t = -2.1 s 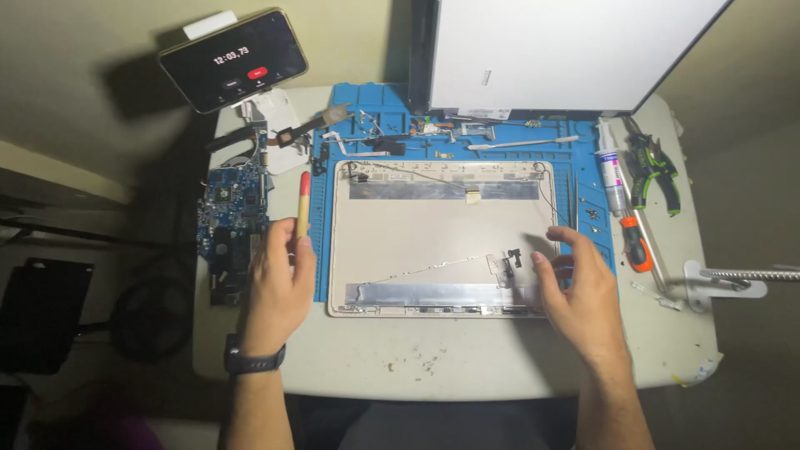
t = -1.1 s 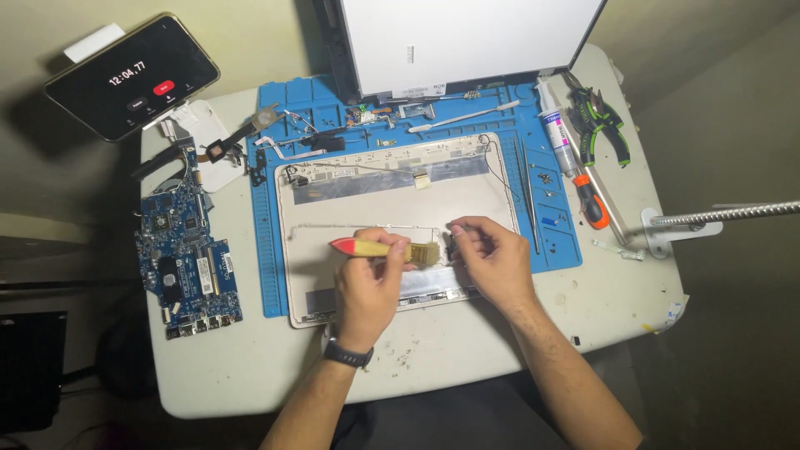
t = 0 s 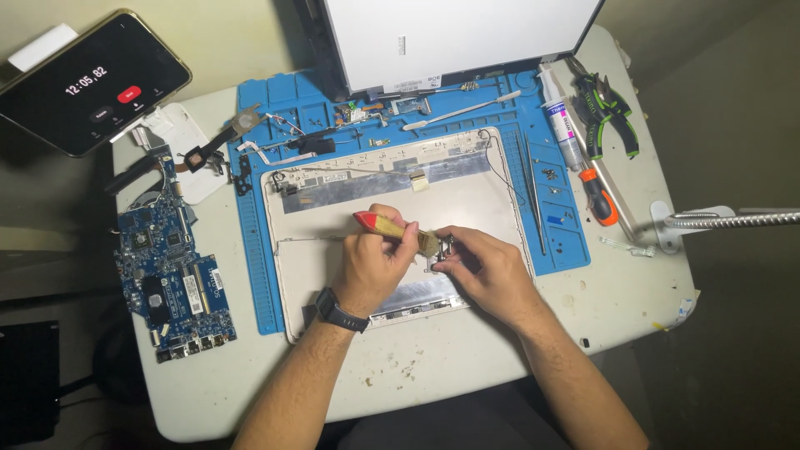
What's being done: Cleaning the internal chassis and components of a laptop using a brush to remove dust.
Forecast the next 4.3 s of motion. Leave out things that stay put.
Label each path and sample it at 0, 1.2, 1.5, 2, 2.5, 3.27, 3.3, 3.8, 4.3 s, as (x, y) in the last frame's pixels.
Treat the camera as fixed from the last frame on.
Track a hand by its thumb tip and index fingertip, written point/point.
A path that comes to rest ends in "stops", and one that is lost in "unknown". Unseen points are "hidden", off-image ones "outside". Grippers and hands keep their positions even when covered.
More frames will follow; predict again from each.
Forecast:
wooden paintbrush with red tip: (398, 231) (394, 241) (408, 249) (394, 241) (398, 245) (393, 240) stops
left hand: (416, 226)/(399, 228) (412, 232)/(400, 240) (424, 236)/(412, 244) (416, 232)/(404, 242) (417, 240)/(404, 246) (411, 232)/(401, 242) stops

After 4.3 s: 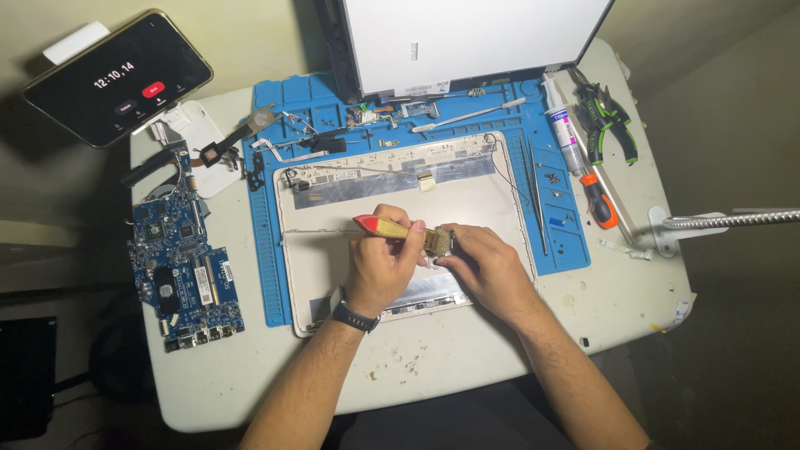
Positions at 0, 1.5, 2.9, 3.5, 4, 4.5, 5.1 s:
wooden paintbrush with red tip: (401, 233) (407, 228) (392, 227) (385, 219) (402, 230) (390, 225) (398, 233)
left hand: (420, 225)/(409, 233) (425, 223)/(410, 231) (408, 221)/(399, 228) (403, 215)/(395, 221) (420, 227)/(410, 232) (405, 216)/(396, 222) (418, 223)/(411, 227)

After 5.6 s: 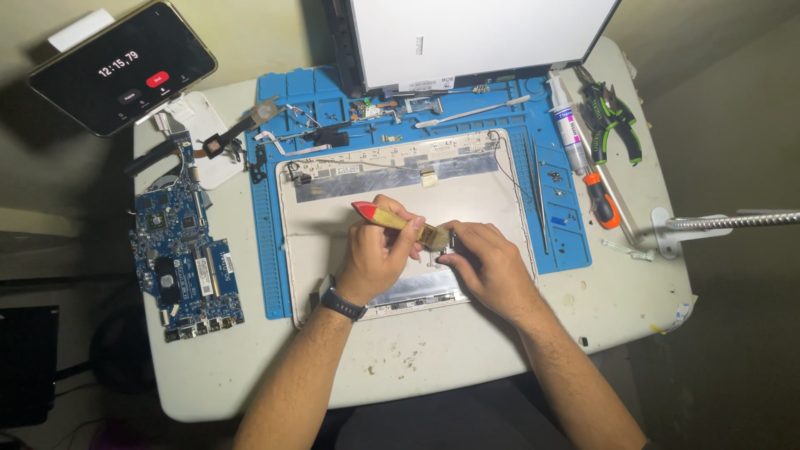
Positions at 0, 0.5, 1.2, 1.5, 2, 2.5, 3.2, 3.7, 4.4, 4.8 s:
wooden paintbrush with red tip: (400, 224) (402, 223) (394, 223) (395, 222) (404, 227) (394, 223) (346, 210) (362, 211) (356, 209) (318, 210)
metal laptop hinge with long thin arm: (444, 247) (447, 243) (441, 241) (440, 240) (445, 242) (439, 240) (450, 222) (430, 221) stops
left hand: (418, 222)/(409, 225) (419, 221)/(409, 225) (410, 217)/(402, 220) (410, 216)/(402, 220) (422, 223)/(411, 226) (416, 217)/(405, 222) (357, 198)/(351, 208) (380, 204)/(370, 210) (374, 204)/(361, 207) (335, 210)/(327, 212)
right hand: (440, 255)/(443, 224) (441, 253)/(443, 224) (440, 251)/(443, 222) (440, 252)/(442, 223) (440, 252)/(442, 225) (441, 252)/(444, 228) (464, 245)/(469, 216) (404, 294)/(433, 233) (397, 297)/(433, 233) (395, 296)/(430, 232)

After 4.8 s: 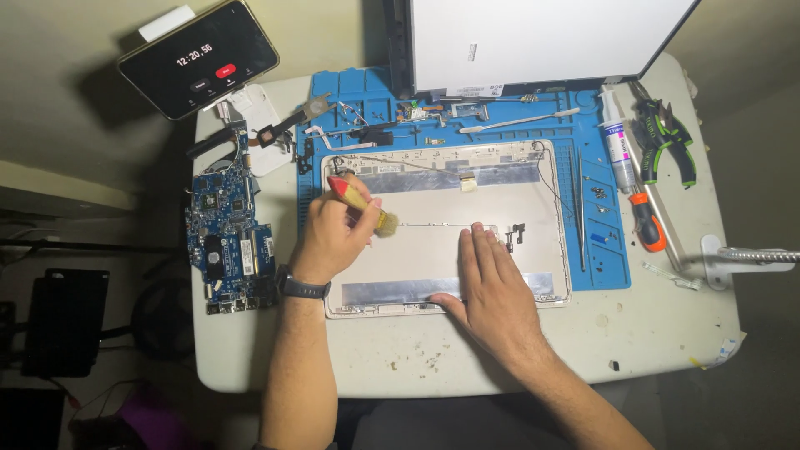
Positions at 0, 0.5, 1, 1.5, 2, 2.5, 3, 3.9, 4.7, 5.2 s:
wooden paintbrush with red tip: (360, 204) (316, 198) (343, 203) (307, 192) (316, 195) (323, 220) (427, 270) (420, 264) (431, 280) (423, 258)
metal laptop hinge with long thin arm: (465, 225) (465, 225) (465, 225) (465, 225) (477, 219) (499, 194) (486, 208) (514, 208) (522, 211) (510, 216)
left hand: (377, 205)/(368, 206) (325, 191)/(320, 200) (362, 198)/(353, 205) (317, 179)/(315, 191) (326, 184)/(322, 195) (336, 205)/(340, 205) (460, 254)/(452, 263) (453, 245)/(439, 256) (458, 258)/(460, 266) (457, 250)/(447, 252)
right hand: (426, 295)/(465, 236) (425, 292)/(463, 236) (426, 291)/(465, 236) (453, 270)/(480, 217) (494, 247)/(502, 222) (514, 228)/(476, 209) (507, 226)/(462, 209) (517, 227)/(490, 220) (525, 230)/(499, 221) (507, 231)/(480, 224)

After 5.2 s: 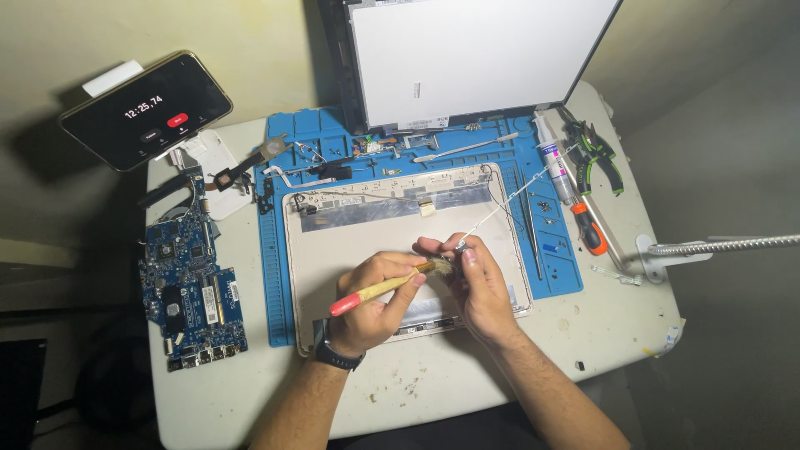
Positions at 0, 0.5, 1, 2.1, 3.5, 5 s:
wooden paintbrush with red tip: (390, 285) (391, 288) (394, 290) (397, 296) (400, 292) (405, 299)
metal laptop hinge with long thin arm: (468, 236) (471, 236) (475, 236) (453, 242) (452, 237) (441, 243)
left hand: (422, 273)/(412, 277) (421, 271)/(415, 276) (422, 273)/(419, 280) (429, 275)/(423, 280) (427, 283)/(423, 285) (438, 293)/(428, 293)
right hand: (466, 250)/(441, 247) (469, 248)/(445, 246) (480, 250)/(455, 253) (506, 263)/(429, 255) (501, 255)/(426, 244) (495, 252)/(413, 244)

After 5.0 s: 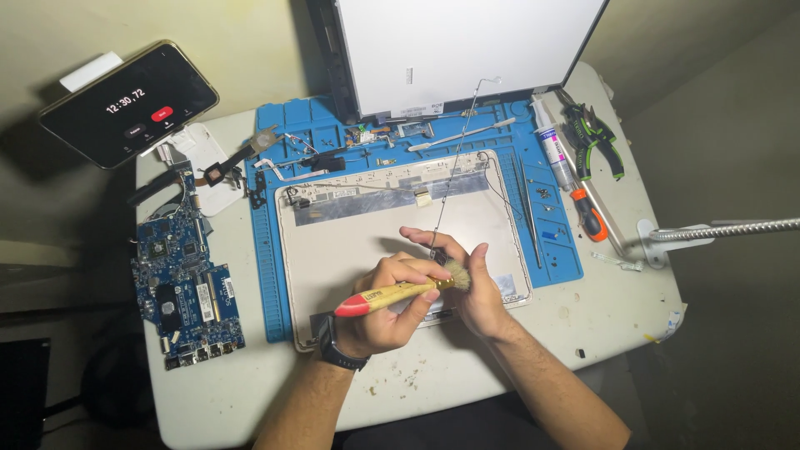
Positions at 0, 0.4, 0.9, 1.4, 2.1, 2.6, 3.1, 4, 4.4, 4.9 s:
wooden paintbrush with red tip: (400, 292) (408, 299) (398, 296) (412, 308) (380, 276) (394, 277) (361, 270) (415, 308) (401, 298) (418, 295)
metal laptop hinge with long thin arm: (436, 234) (446, 231) (459, 229) (461, 230) (476, 226) (471, 229) (474, 241) (495, 271) (513, 261) (504, 252)
left hand: (433, 286)/(423, 285) (436, 291)/(428, 290) (424, 284)/(416, 285) (439, 292)/(434, 294) (408, 262)/(398, 264) (425, 270)/(415, 268) (392, 269)/(381, 264) (440, 293)/(433, 290) (432, 286)/(421, 282) (442, 284)/(435, 281)
right hand: (492, 242)/(408, 235) (498, 240)/(426, 235) (493, 233)/(443, 235) (497, 233)/(447, 230) (514, 244)/(461, 232) (511, 245)/(459, 238) (488, 260)/(466, 260) (542, 290)/(484, 265) (526, 258)/(465, 254) (519, 236)/(437, 247)

